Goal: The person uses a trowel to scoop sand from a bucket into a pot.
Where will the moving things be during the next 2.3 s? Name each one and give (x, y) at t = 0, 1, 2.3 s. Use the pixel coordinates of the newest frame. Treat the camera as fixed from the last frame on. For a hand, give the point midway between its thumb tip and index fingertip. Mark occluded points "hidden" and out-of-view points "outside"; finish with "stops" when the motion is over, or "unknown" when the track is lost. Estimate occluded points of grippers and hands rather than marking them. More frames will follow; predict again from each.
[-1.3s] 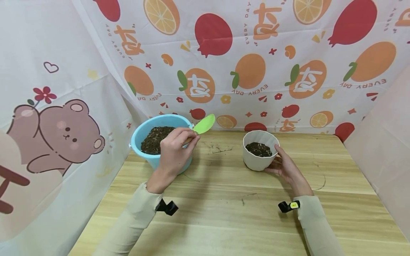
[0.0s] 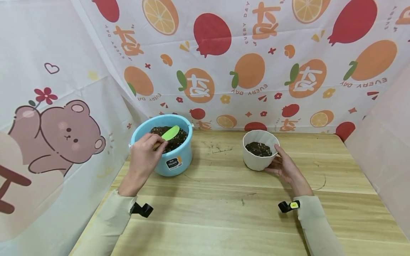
green plastic trowel: (170, 134) (166, 140) (167, 141)

